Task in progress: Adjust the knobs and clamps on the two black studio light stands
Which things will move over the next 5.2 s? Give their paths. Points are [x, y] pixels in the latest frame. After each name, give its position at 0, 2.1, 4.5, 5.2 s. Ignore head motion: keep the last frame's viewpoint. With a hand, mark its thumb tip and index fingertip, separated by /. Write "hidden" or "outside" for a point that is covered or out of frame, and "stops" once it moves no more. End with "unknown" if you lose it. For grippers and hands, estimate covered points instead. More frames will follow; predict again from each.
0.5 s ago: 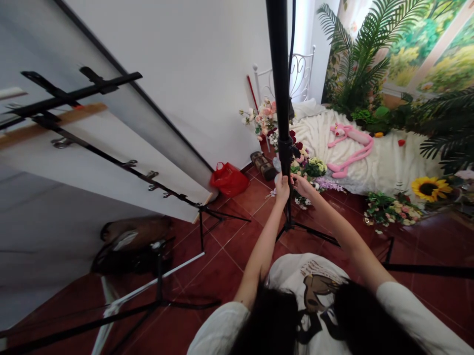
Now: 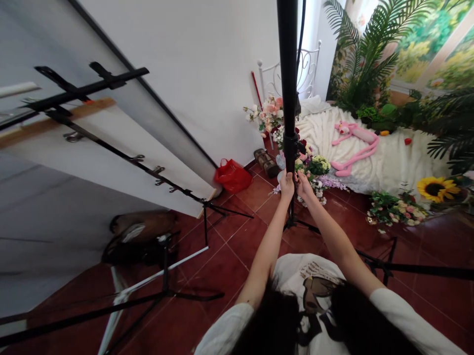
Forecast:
black light stand with rounded lamp head: [290, 146] [377, 209] stops
black light stand with red-striped studio light: [433, 270] outside outside outside
right hand: [297, 170]/[299, 176] outside outside outside

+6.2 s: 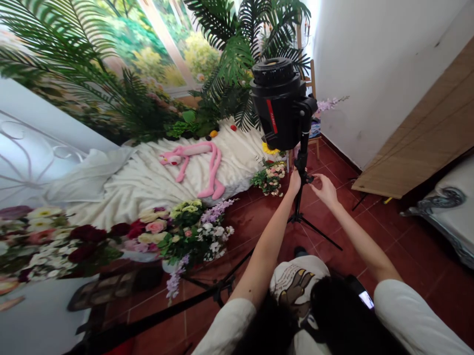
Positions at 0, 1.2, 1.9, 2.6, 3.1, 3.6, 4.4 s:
black light stand with rounded lamp head: [115, 333] [115, 333] [115, 333] [115, 333] outside outside hidden
black light stand with red-striped studio light: [302, 158] [302, 158] [281, 212] stops
left hand: [297, 163]/[306, 169] [297, 162]/[306, 170] [267, 210]/[272, 206] outside outside/[67, 341] outside/[74, 339] outside/[72, 338]
right hand: [311, 185]/[312, 176] [308, 175]/[312, 184] [267, 197]/[266, 210] [134, 299]/[145, 301] [67, 325]/[105, 313] [66, 340]/[85, 328] [69, 337]/[88, 328]

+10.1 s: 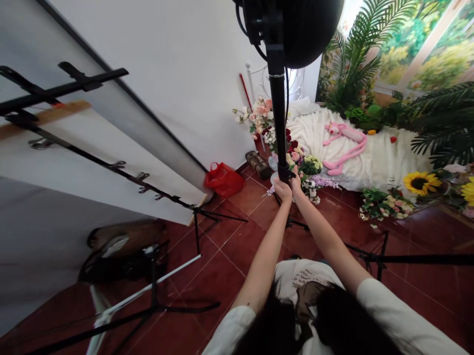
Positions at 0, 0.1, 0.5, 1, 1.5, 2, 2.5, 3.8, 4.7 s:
black light stand with rounded lamp head: [282, 158] [282, 158] [286, 159] [285, 162] [280, 172] stops
black light stand with red-striped studio light: [433, 259] [433, 259] [433, 259] [433, 259] [433, 259] [433, 259] outside outside outside
left hand: [274, 178]/[284, 177] [275, 178]/[285, 177] [276, 176]/[285, 175] [277, 179]/[282, 175] [334, 206]/[333, 204] outside unknown
right hand: [294, 165]/[290, 173] [293, 166]/[291, 174] [292, 168]/[295, 174] [322, 195]/[322, 201] [400, 246]/[396, 253] outside outside outside outside

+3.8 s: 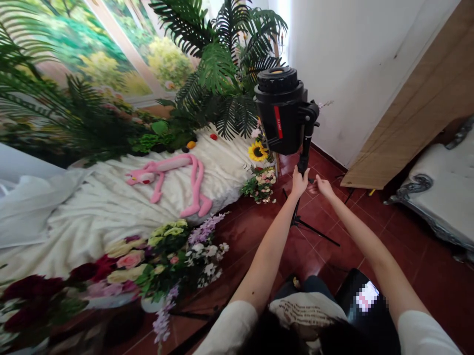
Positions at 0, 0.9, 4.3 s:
black light stand with red-striped studio light: [304, 158] [305, 161] [311, 144]
right hand: [315, 177]/[312, 184] [311, 179]/[312, 182] [295, 159]/[299, 150]

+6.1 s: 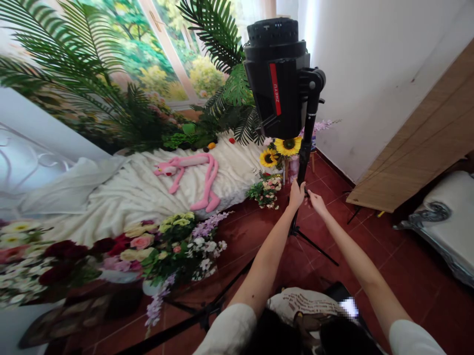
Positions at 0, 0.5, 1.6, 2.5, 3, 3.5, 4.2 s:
black light stand with rounded lamp head: [159, 337] [159, 337] [159, 337] [159, 337] [159, 337] [159, 337] outside
black light stand with red-striped studio light: [305, 151] [305, 150] [305, 152] [305, 150] [305, 153] [300, 177] [291, 222]
left hand: [304, 182]/[302, 179] [304, 181]/[301, 179] [303, 182]/[301, 180] [305, 182]/[300, 178] [303, 201]/[299, 195] [162, 337]/outside outside

